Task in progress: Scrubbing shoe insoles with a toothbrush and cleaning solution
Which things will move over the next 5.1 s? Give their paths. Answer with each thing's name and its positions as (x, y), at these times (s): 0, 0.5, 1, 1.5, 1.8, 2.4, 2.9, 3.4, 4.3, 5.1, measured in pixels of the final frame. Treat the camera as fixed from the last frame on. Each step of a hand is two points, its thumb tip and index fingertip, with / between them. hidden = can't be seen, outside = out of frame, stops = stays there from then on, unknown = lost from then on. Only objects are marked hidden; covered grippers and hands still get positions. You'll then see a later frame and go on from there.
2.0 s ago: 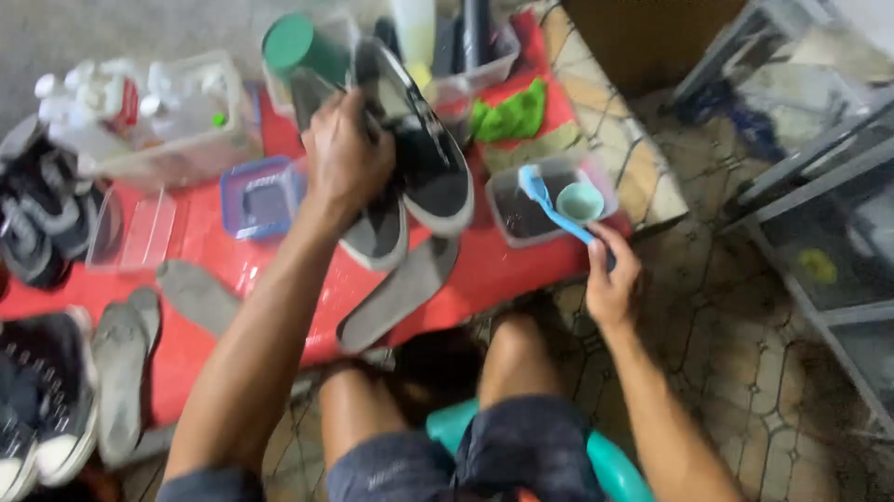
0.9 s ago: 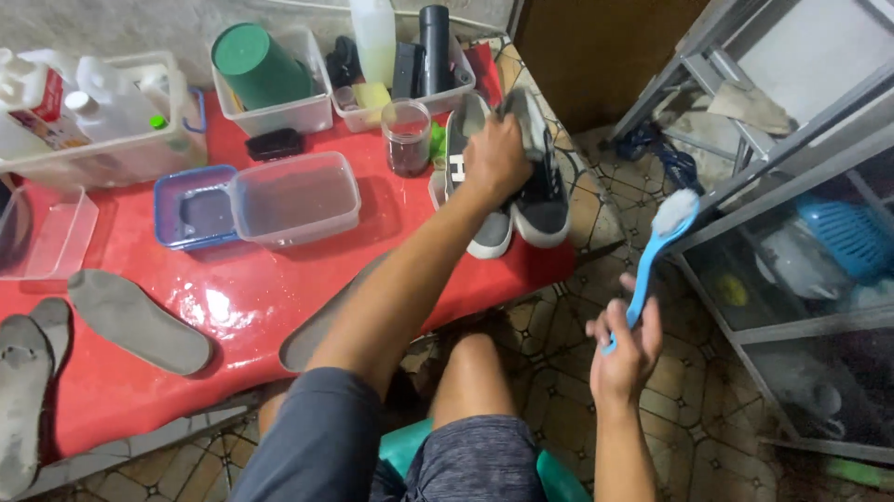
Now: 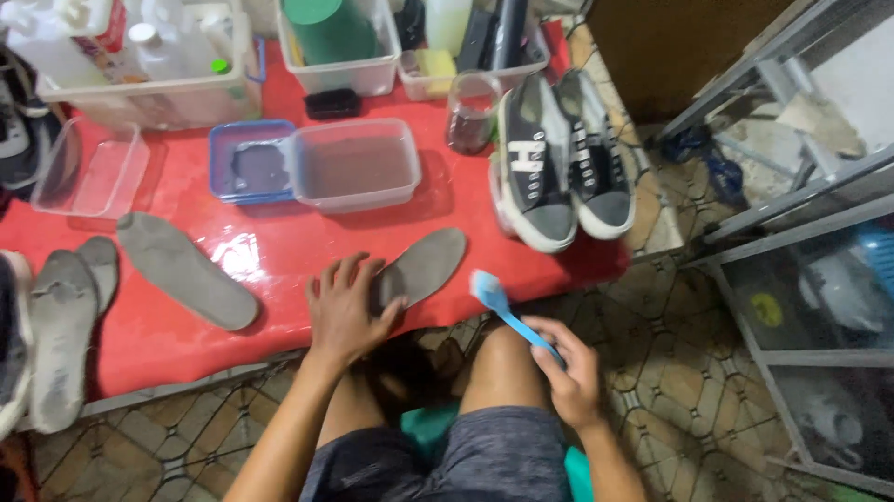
blue toothbrush: (521, 326) (362, 208) (386, 227) (347, 210) (389, 246) (436, 256) (441, 273) (432, 321) (466, 255) (421, 271)
gray insole: (408, 276) (346, 292) (352, 284) (357, 281) (357, 286) (373, 286) (381, 290) stops
clear plastic tub of murky cleaning solution: (356, 165) (358, 172) (369, 191) stops
left hand: (404, 302)/(381, 263) (337, 315)/(321, 279) (342, 326)/(328, 278) (358, 318)/(340, 271) (361, 316)/(340, 275) (364, 327)/(347, 291) (367, 326)/(348, 290) stops
right hand: (535, 344)/(524, 323) (382, 218)/(373, 197) (405, 239)/(395, 214) (367, 219)/(343, 209) (408, 260)/(389, 235) (449, 300)/(433, 253) (460, 296)/(464, 285) (456, 347)/(431, 324) (474, 282)/(489, 282) (452, 300)/(446, 283)

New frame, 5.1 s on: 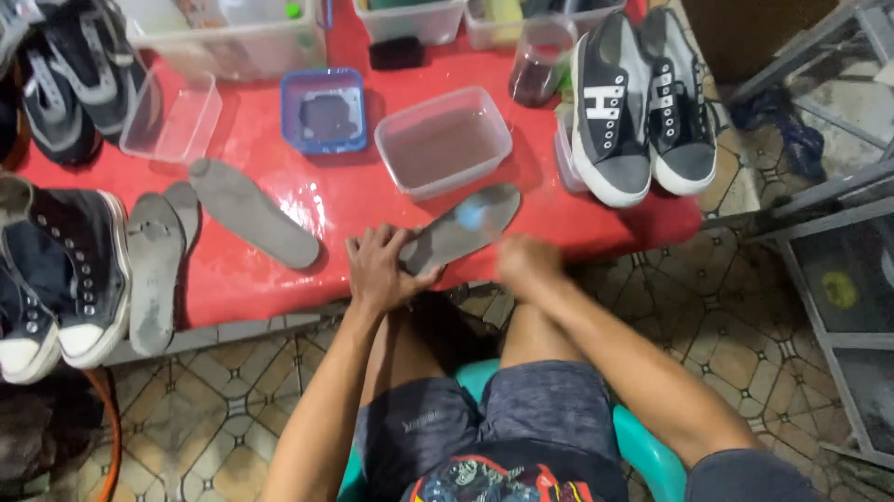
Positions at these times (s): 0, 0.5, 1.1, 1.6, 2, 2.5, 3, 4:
blue toothbrush: (483, 226) (450, 259) (506, 219) (497, 200) (457, 139) (448, 211) (489, 228) (534, 217)
left hand: (438, 272)/(417, 238) (437, 272)/(417, 236) (437, 271)/(416, 236) (438, 270)/(417, 230) (440, 261)/(406, 191) (435, 277)/(423, 222) (440, 269)/(422, 231) (439, 266)/(421, 231)
right hand: (514, 255)/(508, 239) (471, 289)/(453, 268) (525, 255)/(523, 238) (510, 225)/(488, 177) (466, 152)/(472, 144) (472, 221)/(444, 203) (513, 254)/(507, 234) (551, 245)/(529, 216)

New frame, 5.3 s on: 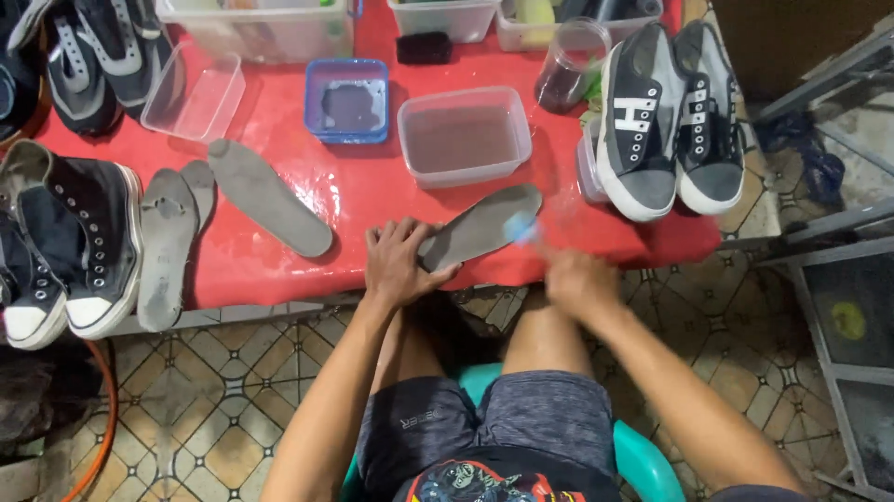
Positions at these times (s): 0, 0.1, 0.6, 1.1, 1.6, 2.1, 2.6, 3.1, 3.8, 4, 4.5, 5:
blue toothbrush: (534, 240) (555, 217) (478, 248) (544, 205) (512, 247) (537, 225) (511, 242) (562, 212) (549, 200) (502, 227) (531, 218) (571, 221)
left hand: (454, 265)/(438, 230) (454, 265)/(439, 228) (477, 266)/(459, 220) (476, 266)/(451, 223) (479, 265)/(452, 222) (476, 265)/(454, 223) (478, 264)/(453, 224) (476, 264)/(452, 223) (476, 265)/(451, 221) (476, 263)/(449, 220) (474, 264)/(455, 218) (482, 278)/(446, 240)
right hand: (551, 268)/(560, 267) (563, 250)/(573, 246) (496, 276)/(474, 247) (548, 243)/(553, 237) (523, 287)/(529, 282) (560, 260)/(569, 248) (539, 277)/(538, 267) (578, 244)/(557, 212) (547, 230)/(558, 231) (515, 255)/(522, 257) (535, 260)/(538, 252) (579, 248)/(571, 202)

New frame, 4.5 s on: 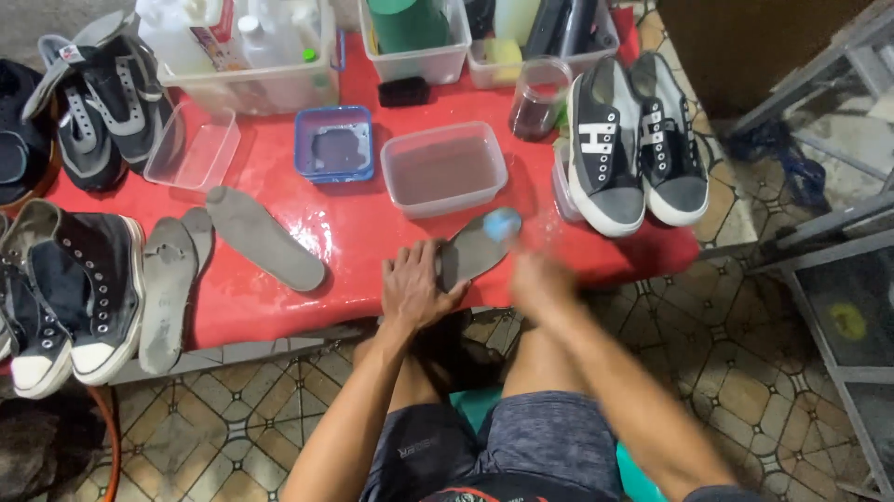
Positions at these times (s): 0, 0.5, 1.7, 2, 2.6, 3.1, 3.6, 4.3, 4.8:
blue toothbrush: (513, 240) (548, 239) (444, 166) (473, 252) (518, 225) (474, 276) (524, 253) (509, 255) (485, 286)
left hand: (462, 287)/(441, 245) (469, 300)/(433, 266) (447, 309)/(430, 247) (462, 282)/(429, 228) (465, 284)/(433, 231) (464, 285)/(443, 233) (464, 284)/(441, 233) (463, 287)/(442, 235) (467, 295)/(444, 234)
right hand: (519, 279)/(522, 271) (558, 265)/(548, 222) (463, 176)/(446, 159) (497, 271)/(469, 250) (538, 249)/(514, 225) (531, 248)/(532, 237) (540, 266)/(519, 254) (523, 272)/(509, 257) (505, 298)/(513, 303)

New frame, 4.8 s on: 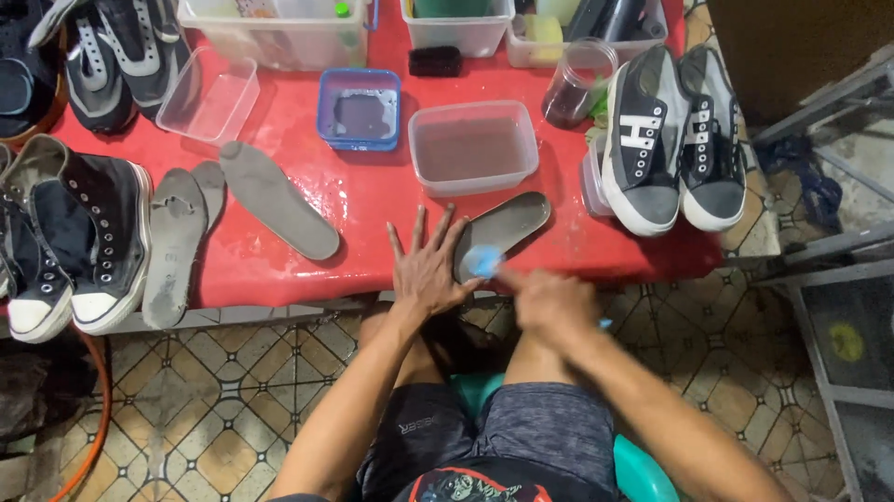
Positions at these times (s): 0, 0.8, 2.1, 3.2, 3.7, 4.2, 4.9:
blue toothbrush: (503, 273) (533, 255) (498, 235) (547, 222) (544, 223) (537, 222) (546, 229)
right hand: (522, 288)/(530, 293) (549, 283)/(546, 274) (525, 257)/(493, 238) (561, 257)/(547, 226) (558, 246)/(542, 224) (543, 249)/(542, 246) (559, 257)/(555, 253)

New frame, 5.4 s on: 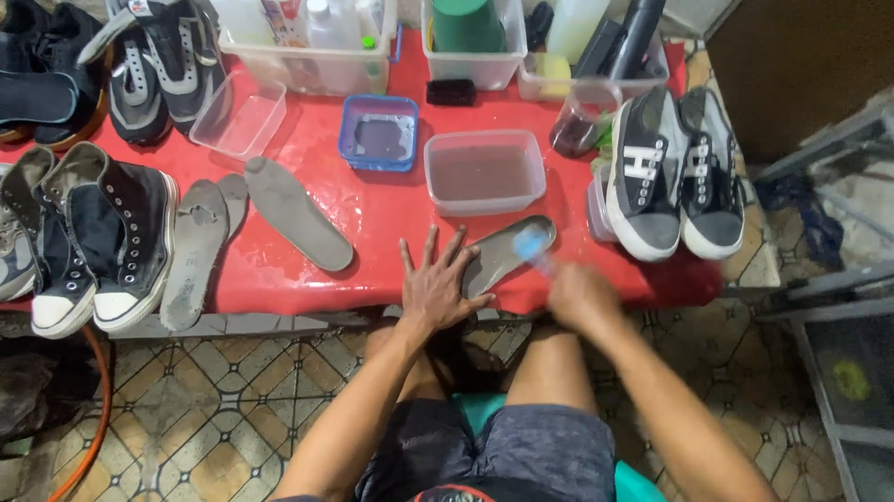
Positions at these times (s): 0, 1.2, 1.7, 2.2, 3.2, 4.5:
blue toothbrush: (543, 261) (554, 242) (547, 248) (552, 252) (556, 234) (512, 299)
right hand: (559, 289)/(562, 291) (568, 262)/(551, 239) (560, 280)/(544, 247) (565, 278)/(549, 248) (577, 260)/(552, 238) (518, 319)/(507, 282)

